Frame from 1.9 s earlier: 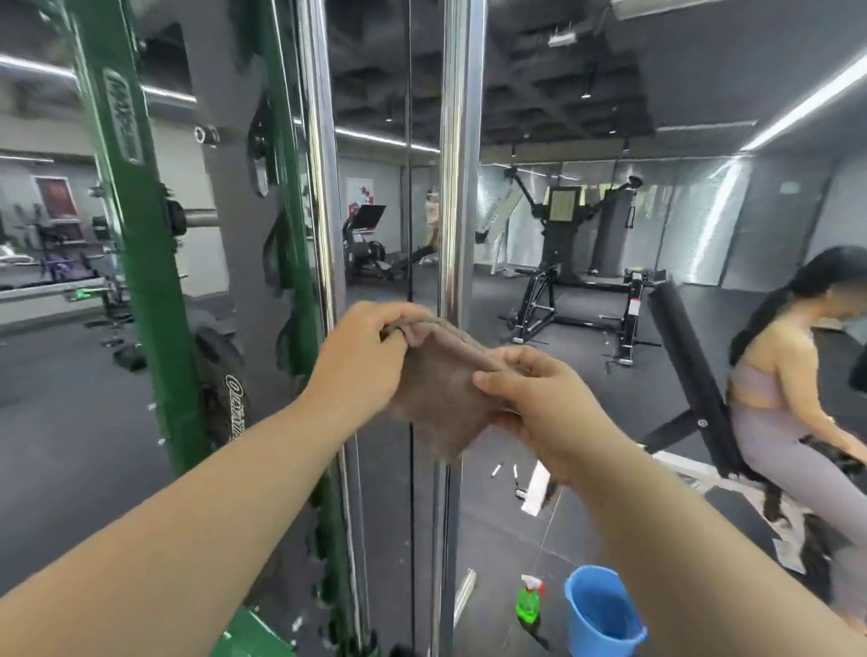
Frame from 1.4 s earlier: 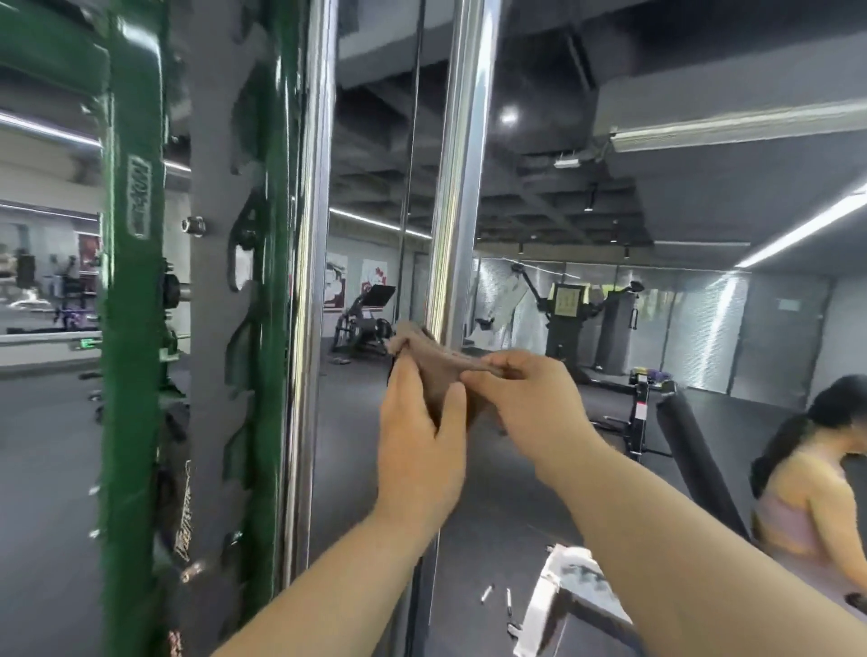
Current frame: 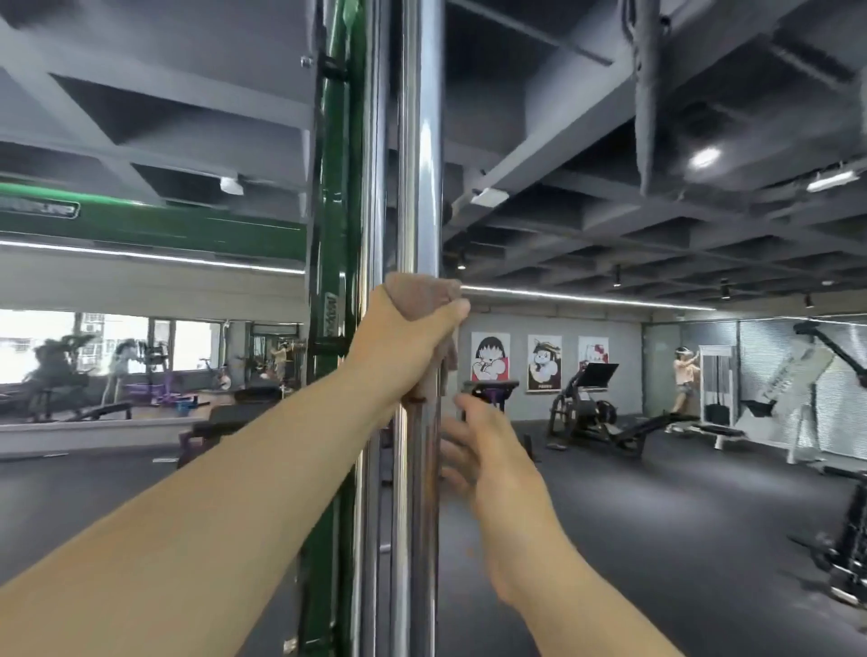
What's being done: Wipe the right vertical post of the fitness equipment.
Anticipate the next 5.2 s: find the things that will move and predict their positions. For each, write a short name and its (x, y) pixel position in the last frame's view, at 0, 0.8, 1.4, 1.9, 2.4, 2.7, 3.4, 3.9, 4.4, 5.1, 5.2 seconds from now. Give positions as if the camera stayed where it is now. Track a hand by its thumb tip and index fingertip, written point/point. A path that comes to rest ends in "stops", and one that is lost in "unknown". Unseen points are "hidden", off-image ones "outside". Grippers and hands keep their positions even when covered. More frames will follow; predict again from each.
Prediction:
brown cleaning cloth: (427, 305) (397, 203) (432, 31) outside outside outside outside (426, 109) (416, 149) (387, 184) (406, 174)
left hand: (466, 294)/(447, 298) (364, 197)/(371, 176) (350, 76)/(355, 67) outside/(403, 9) outside (428, 9)/(434, 6) (420, 24)/(427, 23) (358, 92)/(366, 93) (383, 140)/(414, 144) (377, 195)/(391, 169) (397, 170)/(396, 142)
right hand: (458, 406)/(444, 400) (390, 198)/(439, 180) (409, 40)/(450, 16) outside outside outside outside (408, 130)/(423, 119) (419, 59)/(421, 146) (401, 169)/(426, 121) (420, 153)/(421, 135)

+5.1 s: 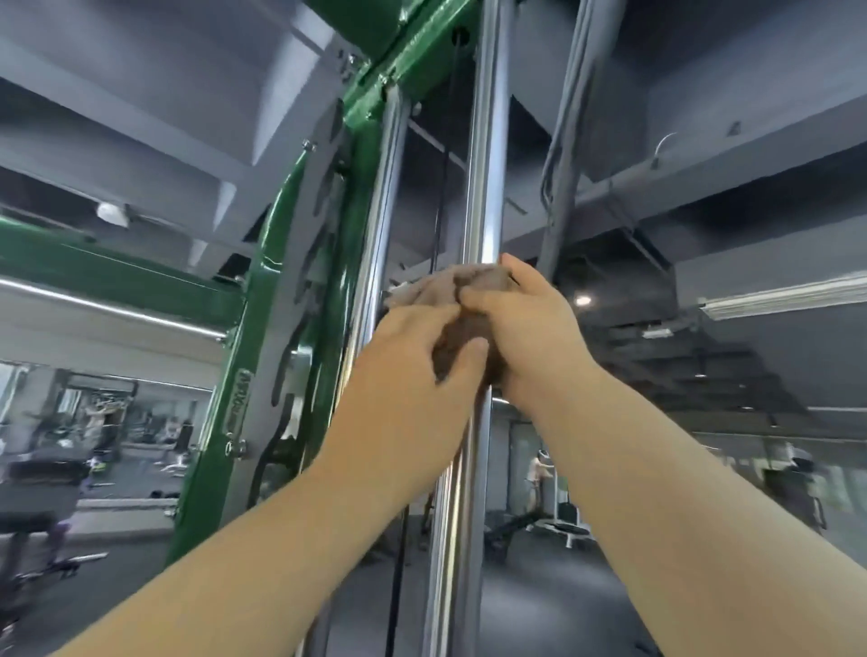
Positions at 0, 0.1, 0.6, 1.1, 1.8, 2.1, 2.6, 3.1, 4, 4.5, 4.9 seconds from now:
brown cleaning cloth: (458, 309) (471, 300) (476, 370) (481, 421) (451, 526) (444, 564) outside outside outside outside outside
left hand: (483, 331)/(488, 304) (488, 304)/(469, 270) (505, 369)/(499, 380) (497, 423)/(497, 454) (480, 531)/(441, 503) (482, 578)/(417, 515) outside outside outside outside outside
right hand: (465, 294)/(483, 253) (486, 284)/(477, 264) (501, 456)/(492, 434) outside outside outside outside outside outside outside outside

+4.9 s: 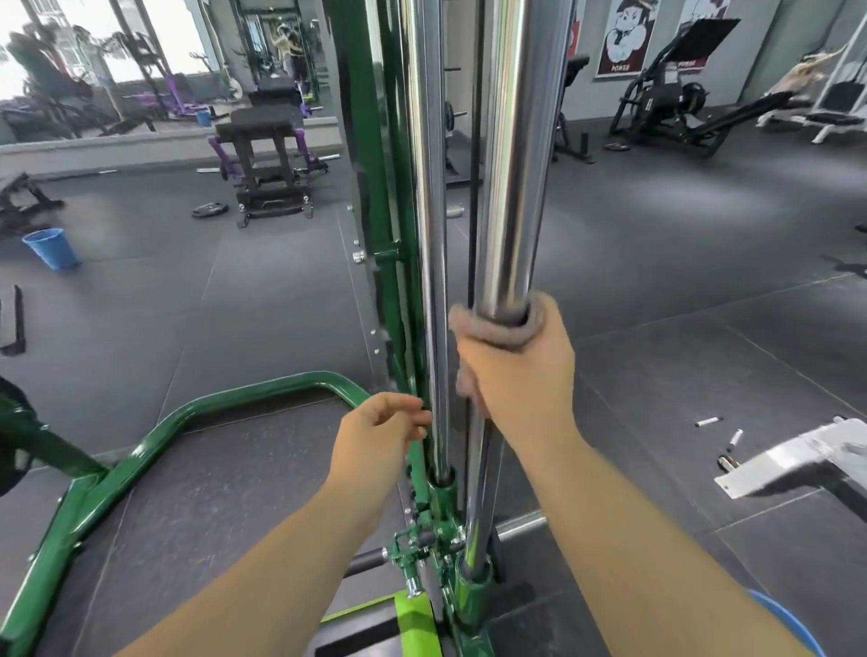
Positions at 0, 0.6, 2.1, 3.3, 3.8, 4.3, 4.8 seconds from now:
brown cleaning cloth: (490, 336) (474, 466) (473, 518) (473, 570) (489, 582) (464, 622) (463, 552)
left hand: (401, 424)/(423, 409) (408, 501)/(425, 493) (430, 565)/(449, 541) (445, 557)/(463, 553) (447, 557)/(464, 558) (471, 632)/(474, 589) (456, 554)/(472, 546)
right hand: (449, 324)/(485, 314) (454, 460)/(473, 451) (456, 518)/(466, 500) (456, 567)/(473, 559) (483, 573)/(470, 577) (463, 607)/(467, 593) (489, 575)/(489, 568)

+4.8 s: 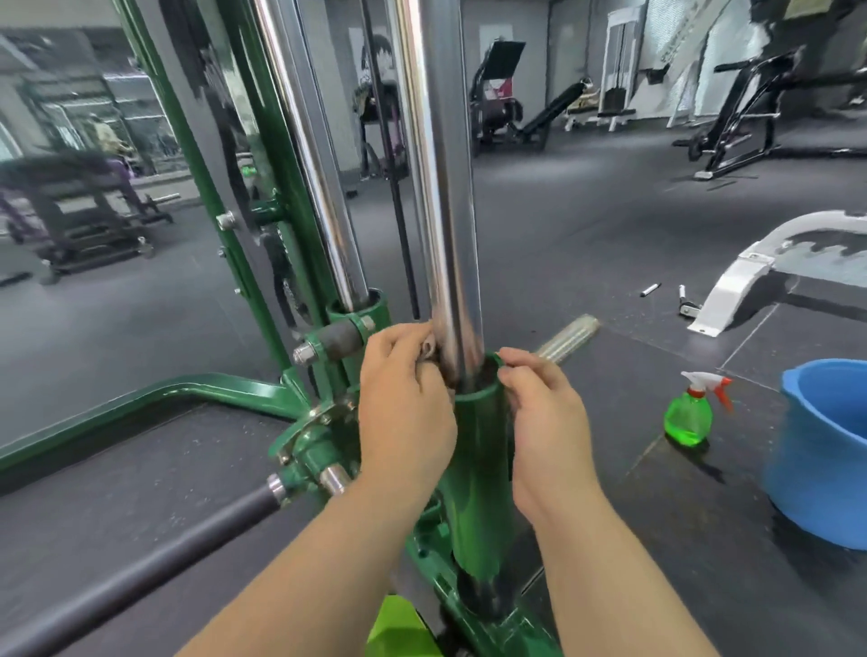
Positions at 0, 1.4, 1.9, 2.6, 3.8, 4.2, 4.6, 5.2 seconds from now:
brown cleaning cloth: (429, 348) (510, 373) (489, 316) (507, 393) (503, 356) (507, 379) (512, 403) (519, 440)
left hand: (415, 357)/(443, 329) (480, 412)/(437, 334) (521, 422)/(449, 353) (503, 427)/(451, 364) (503, 429)/(471, 399) (499, 434)/(470, 398) (509, 439)/(449, 383) (496, 432)/(445, 385)
right hand: (499, 376)/(493, 353) (515, 393)/(504, 346) (488, 317)/(463, 317) (503, 402)/(477, 417) (510, 360)/(483, 358) (467, 377)/(447, 393) (472, 413)/(456, 421) (520, 434)/(494, 426)

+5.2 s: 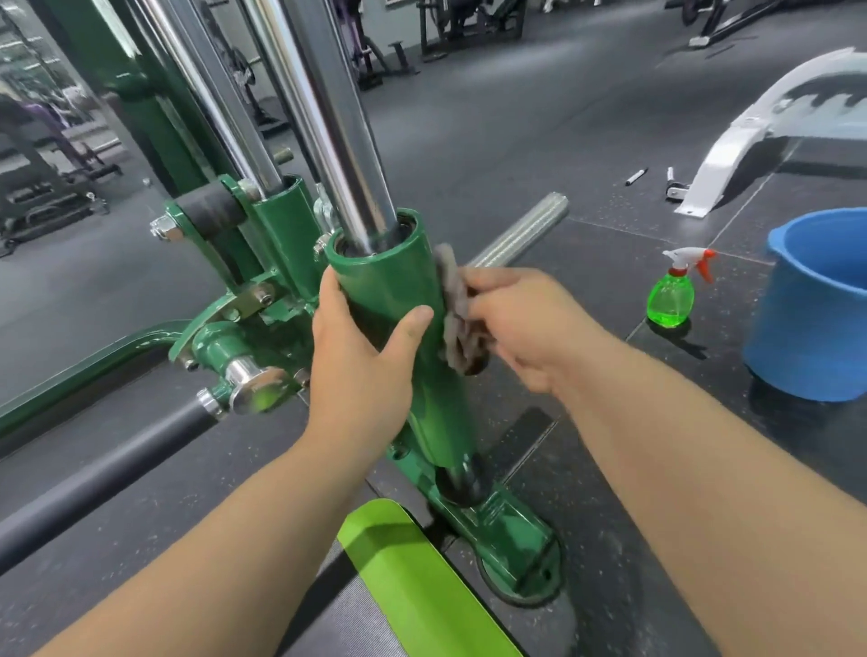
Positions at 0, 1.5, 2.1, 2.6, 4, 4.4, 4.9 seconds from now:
brown cleaning cloth: (458, 314) (449, 310) (486, 452) (483, 442) (316, 288) (316, 288) (317, 242)
left hand: (424, 304)/(366, 262) (373, 341)/(345, 285) (384, 360)/(353, 285) (387, 359)/(360, 282) (326, 295)/(319, 257) (317, 302)/(308, 273) (299, 260)/(312, 224)
right hand: (460, 309)/(428, 302) (438, 299)/(444, 287) (499, 453)/(484, 436) (495, 424)/(492, 436) (432, 247)/(393, 259) (433, 250)/(398, 244) (435, 258)/(401, 245)

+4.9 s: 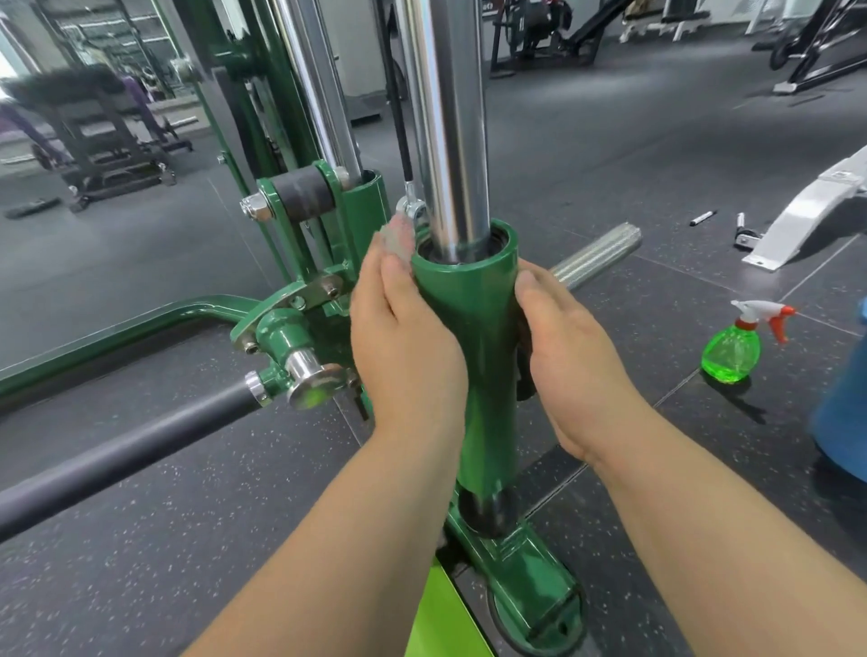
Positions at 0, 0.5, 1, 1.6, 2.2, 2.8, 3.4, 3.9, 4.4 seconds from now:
brown cleaning cloth: (400, 241) (433, 314) (446, 321) (450, 344) (409, 362) (445, 467) (528, 493) (489, 509) (506, 505)
left hand: (380, 257)/(396, 221) (436, 332)/(425, 287) (475, 347)/(449, 281) (461, 377)/(457, 324) (408, 362)/(406, 347) (436, 442)/(445, 455) (513, 495)/(516, 484) (420, 482)/(431, 443) (459, 511)/(479, 456)
right hand: (517, 275)/(483, 256) (519, 304)/(481, 309) (538, 351)/(496, 369) (548, 360)/(501, 378) (544, 371)/(508, 391) (543, 376)/(504, 392) (526, 467)/(494, 478) (479, 489)/(514, 474) (513, 489)/(505, 472)

